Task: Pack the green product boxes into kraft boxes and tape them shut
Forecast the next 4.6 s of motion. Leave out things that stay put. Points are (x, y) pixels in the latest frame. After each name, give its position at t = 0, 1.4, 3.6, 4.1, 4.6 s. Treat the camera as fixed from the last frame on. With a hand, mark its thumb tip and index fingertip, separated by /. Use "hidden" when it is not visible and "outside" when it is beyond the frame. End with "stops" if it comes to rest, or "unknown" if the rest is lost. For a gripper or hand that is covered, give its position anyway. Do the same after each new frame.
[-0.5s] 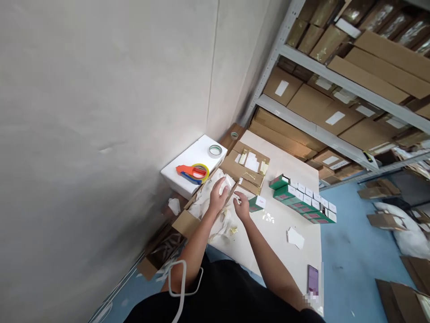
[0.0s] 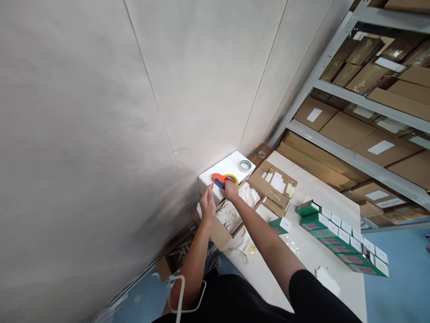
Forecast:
orange and blue tape dispenser: (224, 181) (320, 297) (327, 321) stops
small kraft box: (275, 184) (275, 184) (275, 185) (277, 186) (285, 178)
left hand: (211, 190)/(214, 183) (273, 276)/(270, 274) (269, 187)/(266, 186) (265, 188)/(265, 186) (277, 177)/(276, 177)
right hand: (222, 188)/(224, 184) (312, 305)/(313, 297) (279, 210)/(277, 201) (278, 207)/(278, 200) (295, 193)/(293, 194)

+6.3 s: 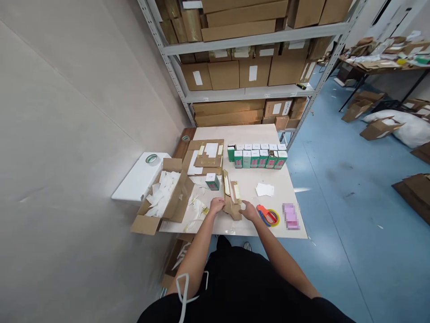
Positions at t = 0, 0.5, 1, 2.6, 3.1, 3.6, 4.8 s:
small kraft box: (232, 196) (236, 194) (238, 203) (230, 200) (230, 201) (230, 202) (238, 200)
left hand: (227, 202)/(226, 201) (235, 195)/(234, 195) (226, 186)/(222, 184) (219, 199)/(217, 189) (217, 196)/(219, 193) (219, 196)/(220, 194) (229, 197)/(223, 191)
right hand: (240, 212)/(239, 202) (243, 210)/(241, 203) (259, 208)/(254, 204) (244, 203)/(245, 196) (241, 210)/(242, 202) (244, 205)/(247, 203) (264, 210)/(266, 207)

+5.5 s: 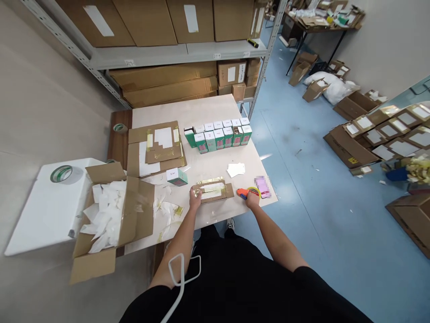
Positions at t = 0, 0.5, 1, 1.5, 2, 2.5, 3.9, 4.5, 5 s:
orange and blue tape dispenser: (247, 193) (243, 177) (219, 191) (221, 190) (222, 191) hidden (208, 193) stops
left hand: (201, 191)/(194, 186) (207, 190)/(201, 185) (206, 190)/(198, 185) (209, 198)/(206, 181) (209, 197)/(212, 190) (201, 183)/(201, 184) (194, 195)/(195, 195) (198, 195)/(200, 194) (203, 199)/(203, 201)
right hand: (247, 200)/(247, 196) (243, 185)/(245, 182) (221, 197)/(222, 193) stops

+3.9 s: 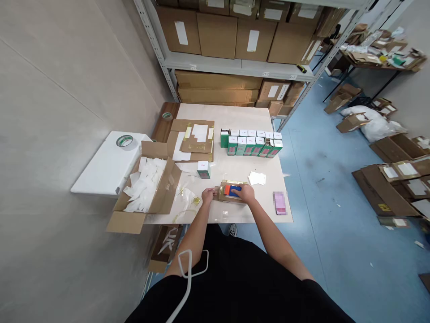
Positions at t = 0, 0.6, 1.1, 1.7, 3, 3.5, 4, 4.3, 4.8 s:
orange and blue tape dispenser: (232, 190) (232, 191) (233, 190) (232, 191) (233, 193) (233, 193) (237, 192) (243, 192) (251, 194)
small kraft box: (227, 192) (228, 191) (229, 191) (231, 191) hidden (232, 191) (233, 191) stops
left hand: (215, 189)/(215, 189) (217, 190)/(218, 190) (220, 196)/(219, 198) (224, 185)/(224, 187) unknown
right hand: (232, 190)/(236, 188) (231, 190)/(236, 188) (233, 190)/(238, 188) (231, 190)/(237, 188) (233, 192)/(238, 190) (233, 192)/(240, 192) (236, 192)/(243, 193) (241, 192)/(248, 192) (250, 194)/(257, 195)

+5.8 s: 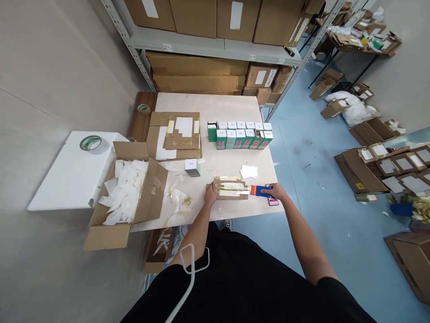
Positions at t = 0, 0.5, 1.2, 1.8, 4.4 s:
orange and blue tape dispenser: (261, 190) (262, 190) (255, 191) (256, 193) (256, 197)
left hand: (215, 184)/(213, 182) (214, 184)/(213, 181) (214, 184)/(213, 182) (214, 184)/(212, 182) (205, 188)/(201, 185)
right hand: (261, 191)/(270, 193) (261, 190)/(269, 192) (254, 191)/(261, 192) (255, 198)/(256, 197) (243, 190)/(243, 187)

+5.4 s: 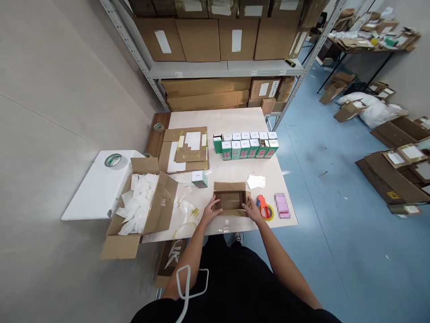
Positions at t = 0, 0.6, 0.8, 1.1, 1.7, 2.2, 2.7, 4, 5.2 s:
small kraft box: (230, 199) (232, 199) (229, 200) (213, 212) (178, 231) (175, 240) (175, 239) (234, 192) (228, 201)
handful of white packing paper: hidden hidden hidden hidden hidden (152, 208) (157, 207) (233, 196) (233, 196)
left hand: (223, 209)/(222, 203) (225, 212)/(226, 211) (222, 216)/(223, 214) (210, 229)/(210, 227) (185, 248)/(184, 248) (182, 253)/(183, 253) (182, 253)/(183, 252) (228, 206)/(229, 205) (193, 180)/(189, 173)
right hand: (243, 204)/(247, 196) (242, 208)/(247, 196) (243, 203)/(248, 194) (228, 204)/(228, 194) (164, 215)/(159, 204) (154, 213)/(147, 206) (154, 212)/(150, 210) (246, 194)/(244, 188) (196, 178)/(199, 174)

